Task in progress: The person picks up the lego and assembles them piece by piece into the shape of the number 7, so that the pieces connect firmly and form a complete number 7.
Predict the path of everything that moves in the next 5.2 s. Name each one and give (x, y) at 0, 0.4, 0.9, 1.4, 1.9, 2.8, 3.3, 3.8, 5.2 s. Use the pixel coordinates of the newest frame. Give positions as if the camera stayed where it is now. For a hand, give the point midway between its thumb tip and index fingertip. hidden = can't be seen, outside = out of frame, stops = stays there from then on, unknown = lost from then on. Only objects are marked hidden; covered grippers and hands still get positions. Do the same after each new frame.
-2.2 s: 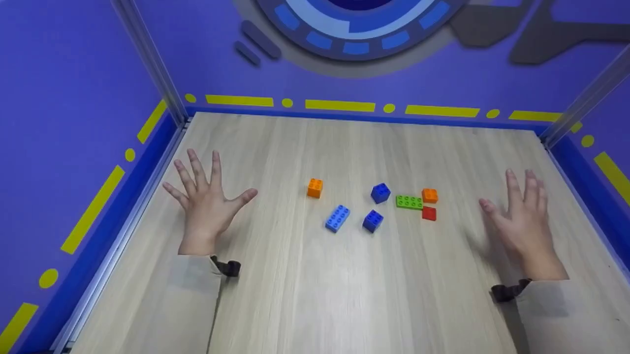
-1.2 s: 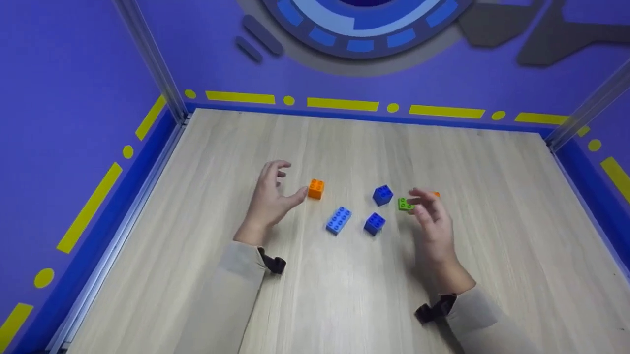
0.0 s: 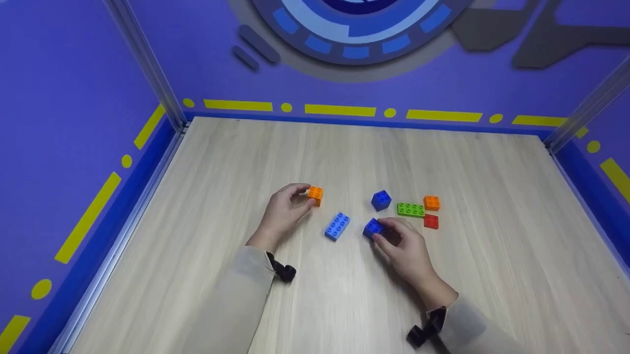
tall orange square brick: (315, 196) (317, 200) (314, 198) (314, 193) (331, 199) (363, 225) (371, 233) stops
dark blue square brick: (373, 229) (373, 231) (372, 234) (371, 234) (371, 237) (371, 239) (369, 248) hidden (367, 251)
left hand: (316, 196) (317, 197) (317, 199) (317, 196) (332, 201) (366, 228) (374, 236) stops
right hand: (378, 231) (378, 232) (375, 233) (377, 235) (376, 238) (376, 239) stops

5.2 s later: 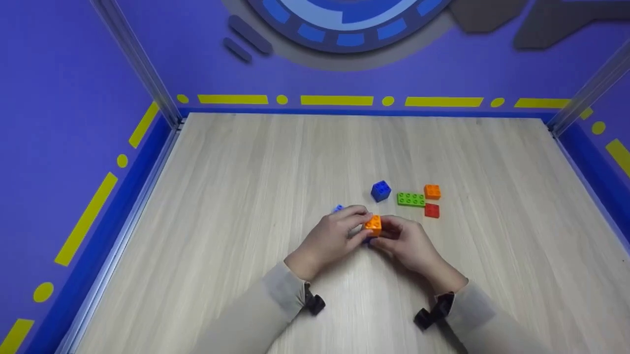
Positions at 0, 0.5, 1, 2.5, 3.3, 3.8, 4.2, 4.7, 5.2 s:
tall orange square brick: (373, 225) (373, 226) (373, 226) (373, 225) (372, 225) (372, 227) (374, 237) stops
dark blue square brick: (380, 191) (380, 191) (380, 191) (374, 198) (383, 201) (383, 215) (378, 221) stops
right hand: (374, 234) (374, 234) (389, 213) (378, 197) (387, 201) (387, 216) (382, 223) stops

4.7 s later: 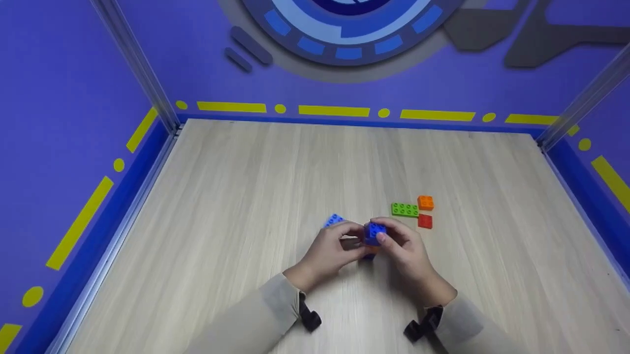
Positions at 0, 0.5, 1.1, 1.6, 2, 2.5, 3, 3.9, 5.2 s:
right hand: (379, 232) (376, 234) (376, 234) (376, 233) (374, 234) (374, 233) (379, 234) (415, 212) (412, 220)

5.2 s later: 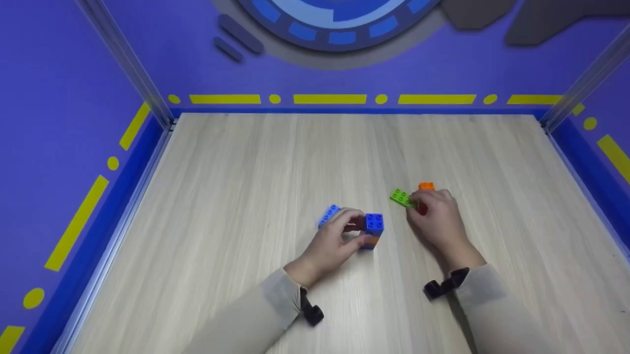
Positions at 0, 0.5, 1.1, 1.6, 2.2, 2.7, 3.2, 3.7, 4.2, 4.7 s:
lime green 2x4 plate: (403, 198) (401, 194) (395, 190) (383, 196) (368, 212) (366, 219) stops
right hand: (412, 207) (412, 207) (406, 200) (394, 206) (382, 220) (378, 225) stops

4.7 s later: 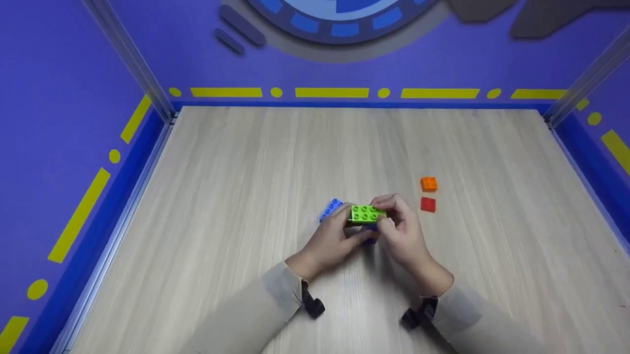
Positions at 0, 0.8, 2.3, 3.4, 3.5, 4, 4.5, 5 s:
dark blue square brick: (370, 241) (369, 241) (384, 255) stops
dark blue square brick: (371, 227) (369, 227) (394, 242) stops
lime green 2x4 plate: (368, 214) (369, 214) (390, 229) stops
red square plate: (428, 205) (428, 205) (428, 205) (430, 207) (431, 206) (421, 200) (381, 189) (350, 194)
left hand: (376, 226) (376, 227) (417, 206) (430, 211) (432, 211) (421, 205) (379, 195) (351, 200)
right hand: (380, 218) (379, 219) (398, 238) stops

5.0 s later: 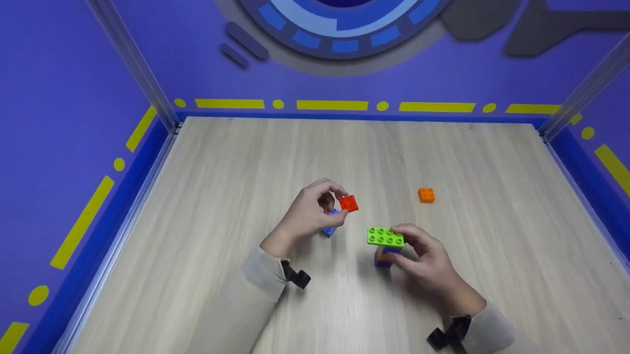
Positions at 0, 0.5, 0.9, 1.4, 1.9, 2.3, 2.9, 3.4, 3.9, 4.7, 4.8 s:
red square plate: (348, 204) (361, 228) (362, 227) (361, 232) stops
left hand: (350, 209) (363, 232) (365, 233) (371, 239) (374, 240) (374, 241) (373, 241) stops
right hand: (393, 245) (394, 247) (394, 246) (394, 246) (394, 246) (395, 242) (400, 230) (389, 206) (355, 205) (345, 218) (346, 218)

